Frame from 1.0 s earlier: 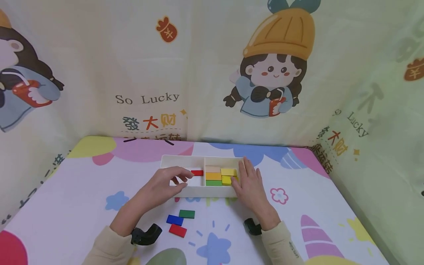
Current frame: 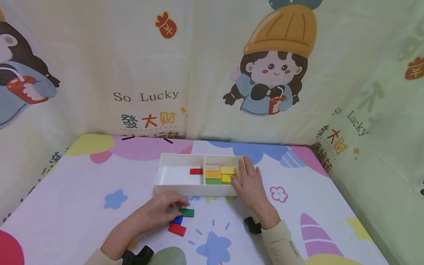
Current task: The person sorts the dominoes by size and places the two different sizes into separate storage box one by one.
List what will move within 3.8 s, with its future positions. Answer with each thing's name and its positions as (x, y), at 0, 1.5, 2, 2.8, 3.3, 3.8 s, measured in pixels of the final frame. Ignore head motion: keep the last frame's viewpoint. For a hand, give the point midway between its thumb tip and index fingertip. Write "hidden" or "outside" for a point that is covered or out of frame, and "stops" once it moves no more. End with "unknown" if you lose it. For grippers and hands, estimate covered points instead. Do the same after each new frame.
dark green domino: (187, 213) (189, 208) (189, 208) (189, 208) (190, 206) (190, 204)
left hand: (184, 213) (190, 212) (191, 212) (191, 211) stops

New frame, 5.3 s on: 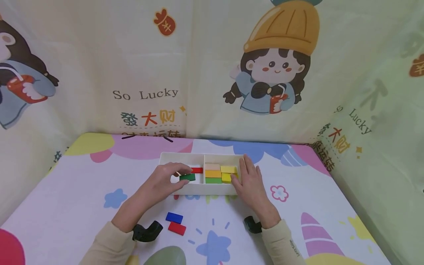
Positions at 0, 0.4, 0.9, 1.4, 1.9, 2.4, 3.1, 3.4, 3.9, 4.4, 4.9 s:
dark green domino: (187, 177) (189, 175) (191, 175) (193, 174) (194, 175) (197, 175) (199, 174) (199, 173) (195, 172) stops
left hand: (189, 179) (191, 175) (193, 177) (194, 176) (194, 176) (197, 176) (199, 173) (198, 172) (194, 170) (188, 173) (184, 184)

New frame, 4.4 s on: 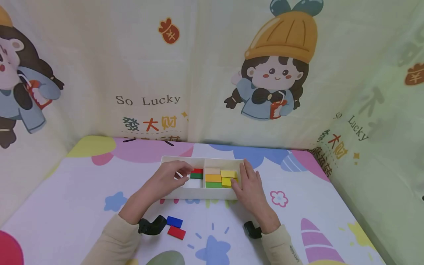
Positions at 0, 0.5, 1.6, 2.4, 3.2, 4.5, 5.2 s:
blue domino: (174, 222) (174, 222) (174, 222) (174, 222) (174, 221) (176, 214) (179, 214)
left hand: (190, 177) (186, 188) (178, 209) (174, 220) (174, 224) (176, 219) (179, 217)

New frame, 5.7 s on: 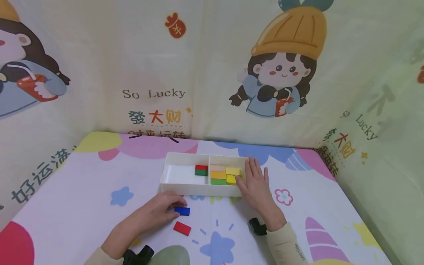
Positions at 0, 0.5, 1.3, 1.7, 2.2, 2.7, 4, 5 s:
blue domino: (182, 211) (182, 211) (184, 207) (184, 198) (189, 190) (191, 181) (199, 178) (202, 177)
left hand: (182, 214) (182, 215) (184, 210) (184, 202) (188, 192) (190, 183) (198, 179) (200, 178)

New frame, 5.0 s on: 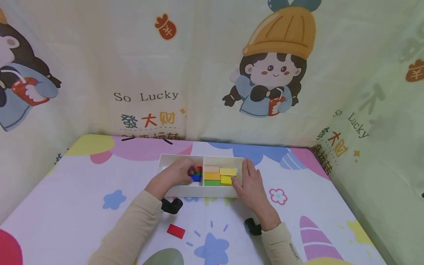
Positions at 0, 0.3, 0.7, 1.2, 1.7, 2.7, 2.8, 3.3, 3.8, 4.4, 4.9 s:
left hand: (194, 179) (197, 179) (196, 177) (188, 181) (183, 188) (180, 207) (179, 208) (177, 215) (179, 222) (179, 237) (179, 236)

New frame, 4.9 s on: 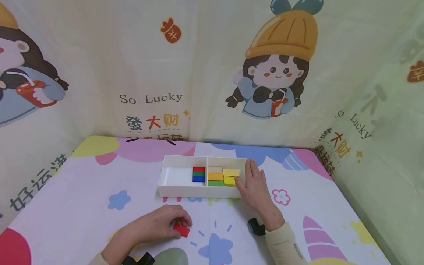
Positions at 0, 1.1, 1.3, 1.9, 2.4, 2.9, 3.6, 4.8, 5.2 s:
red domino: (182, 230) (185, 222) (185, 221) (185, 217) (183, 208) (185, 201) (189, 185) (195, 180) (196, 181)
left hand: (185, 235) (188, 225) (188, 225) (187, 221) (184, 210) (185, 203) (190, 187) (195, 182) (196, 182)

